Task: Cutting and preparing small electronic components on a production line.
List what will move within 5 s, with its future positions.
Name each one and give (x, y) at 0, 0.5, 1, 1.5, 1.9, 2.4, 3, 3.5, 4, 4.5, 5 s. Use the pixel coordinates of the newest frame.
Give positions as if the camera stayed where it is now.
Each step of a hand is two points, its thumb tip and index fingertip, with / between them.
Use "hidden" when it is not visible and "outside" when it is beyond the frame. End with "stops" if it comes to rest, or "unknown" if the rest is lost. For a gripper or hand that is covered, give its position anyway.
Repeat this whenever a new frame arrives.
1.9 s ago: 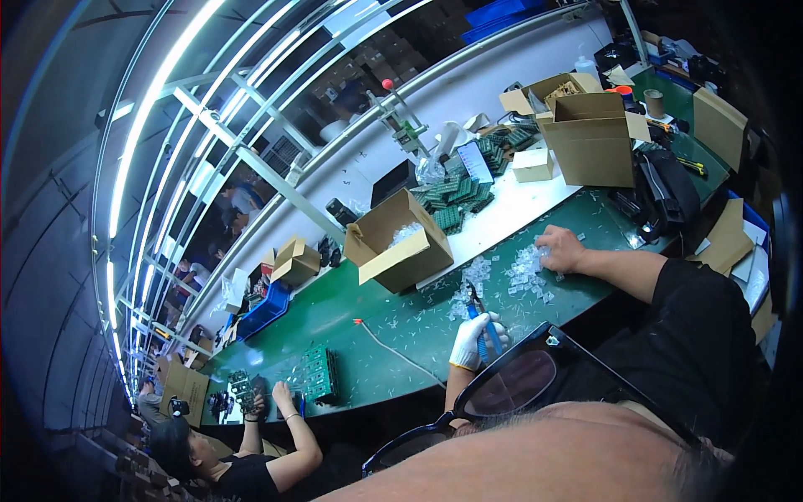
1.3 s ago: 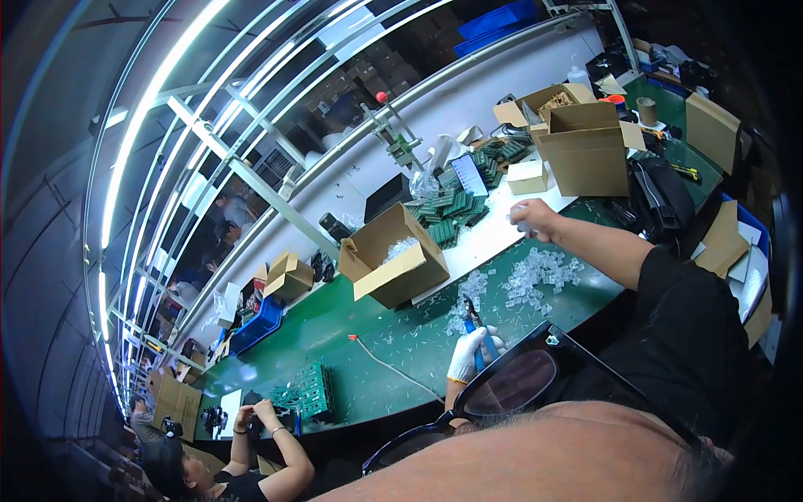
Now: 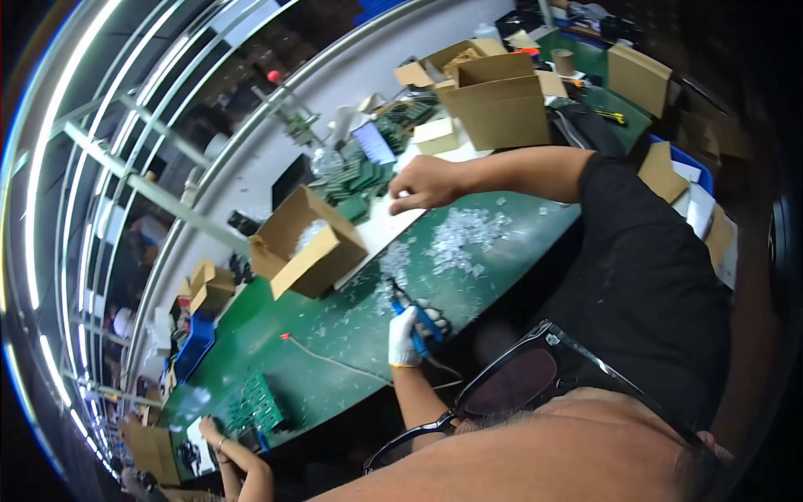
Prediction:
handful of clear plastic pieces: (469, 231) (469, 231) (469, 231) (466, 238) (467, 235) (468, 231) (414, 194) (303, 241) hidden hidden hidden
handful of clear plastic pieces: hidden hidden hidden hidden hidden hidden (453, 240) (453, 240) (453, 240) (453, 240) (439, 259)
right hand: (396, 214)/(402, 203) (519, 253)/(503, 209) (468, 249)/(453, 214) (475, 276)/(451, 236) (467, 254)/(460, 234) (466, 244)/(469, 232) (406, 208)/(404, 192) (287, 243)/(283, 226) (402, 204)/(393, 186) (464, 259)/(437, 229) (441, 275)/(425, 253)

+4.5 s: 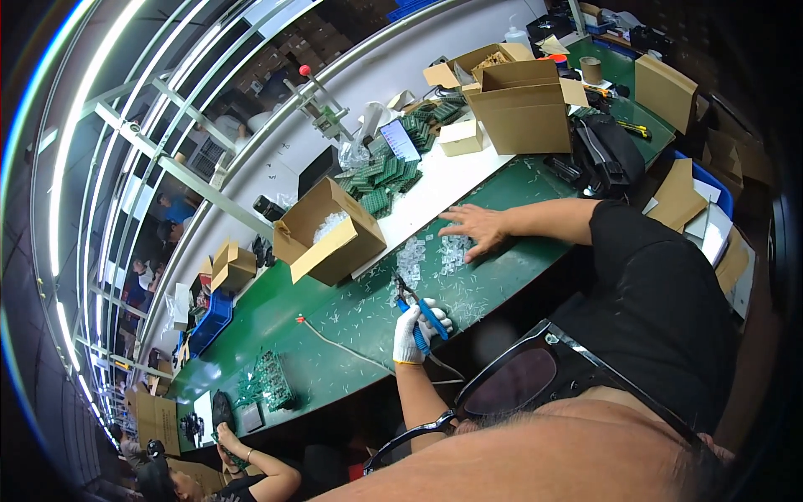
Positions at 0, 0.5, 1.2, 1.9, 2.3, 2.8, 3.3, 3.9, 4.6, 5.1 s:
handful of clear plastic pieces: (455, 248) (440, 262) (469, 246) (458, 248) (456, 247) (461, 234) (369, 211) (310, 239) hidden hidden
right hand: (468, 262)/(442, 233) (444, 276)/(430, 255) (472, 257)/(454, 233) (456, 259)/(449, 233) (458, 257)/(459, 244) (461, 233)/(461, 225) (356, 206)/(360, 209) (305, 238)/(301, 219) (474, 269)/(463, 232) (461, 247)/(460, 243)

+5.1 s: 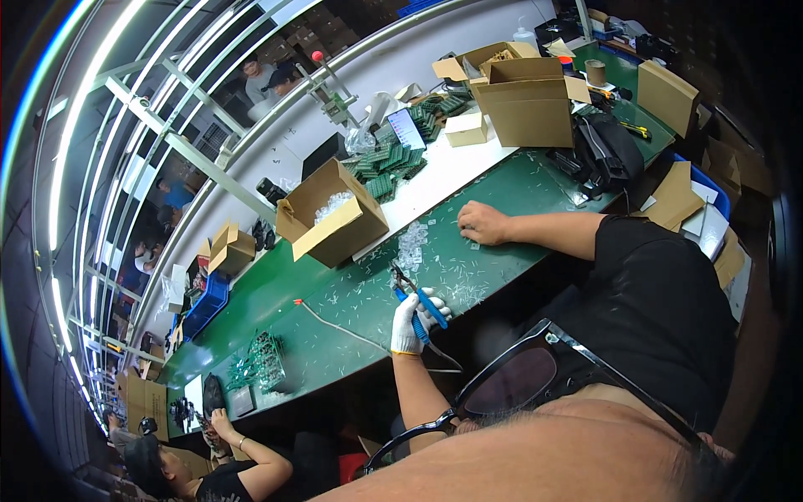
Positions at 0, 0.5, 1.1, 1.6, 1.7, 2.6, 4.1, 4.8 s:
handful of clear plastic pieces: (469, 231) (487, 231) (509, 231) (509, 236) (511, 236) (510, 236) (293, 197) hidden
right hand: (463, 235)/(462, 231) (474, 250)/(474, 227) (502, 245)/(501, 223) (503, 242)/(508, 233) (505, 242)/(510, 233) (510, 238)/(508, 234) (290, 202)/(291, 192) (508, 219)/(501, 205)

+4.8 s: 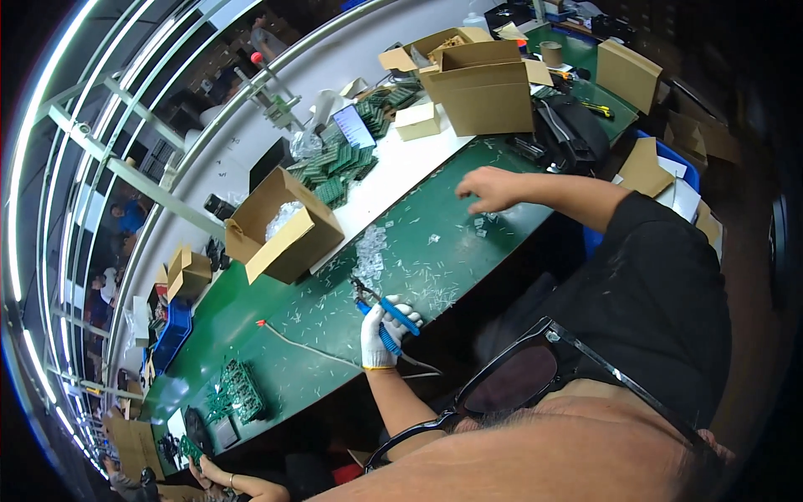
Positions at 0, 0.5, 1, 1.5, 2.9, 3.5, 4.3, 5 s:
small bunch of clear plastic pieces: (481, 222) (472, 222) (467, 206) (471, 202) (453, 193) (467, 185) (460, 207) (446, 210)
right hand: (472, 213)/(464, 198) (475, 232)/(467, 222) (476, 211)/(470, 210) (477, 216)/(465, 206) (462, 198)/(456, 196) (459, 173)/(458, 175) (451, 195)/(449, 203) (438, 213)/(440, 215)

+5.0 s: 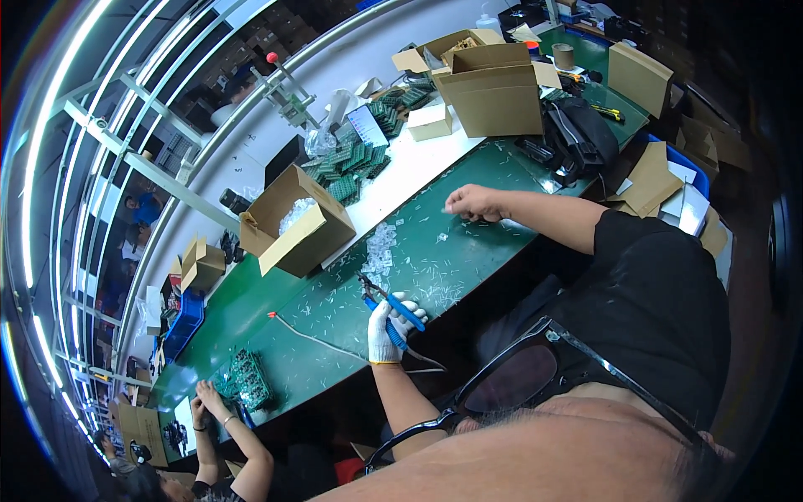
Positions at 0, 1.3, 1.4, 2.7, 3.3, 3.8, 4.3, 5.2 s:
blue-handled cutting pliers: (383, 306) (383, 303) (384, 303) (469, 329) hidden hidden hidden hidden
small bunch of clear plastic pieces: (453, 210) (293, 198) (284, 195) hidden hidden hidden hidden hidden
left hand: (381, 302)/(401, 296) (383, 302)/(402, 294) (384, 302)/(403, 294) (415, 329)/(406, 320) (506, 232)/(483, 201) (514, 211)/(488, 185) (535, 202)/(510, 172) (523, 266)/(502, 234)
right hand: (445, 213)/(448, 214) (294, 205)/(293, 195) (281, 203)/(282, 193) (457, 324)/(448, 328) (507, 369)/(499, 369) (536, 356)/(521, 368) (530, 354)/(510, 366) (528, 373)/(509, 385)

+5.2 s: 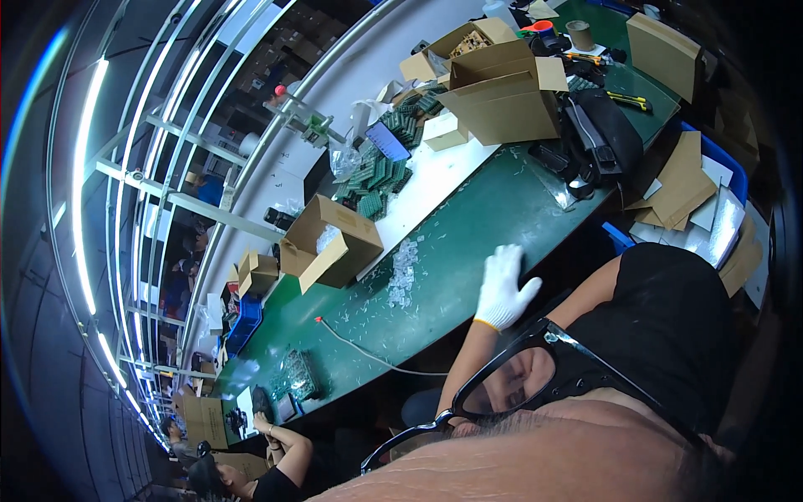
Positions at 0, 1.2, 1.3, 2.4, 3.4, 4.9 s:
blue-handled cutting pliers: hidden (398, 343) (399, 340) (416, 332) (411, 335) (410, 335)
left hand: (535, 281)/(516, 248) (410, 350)/(397, 321) (412, 348)/(400, 317) (422, 338)/(415, 308) (413, 341)/(411, 309) (415, 339)/(410, 312)
right hand: (523, 388)/(505, 397) (362, 251)/(334, 217) (298, 358)/(270, 319) (196, 447)/(175, 416) (328, 284)/(277, 283) (365, 361)/(260, 376)

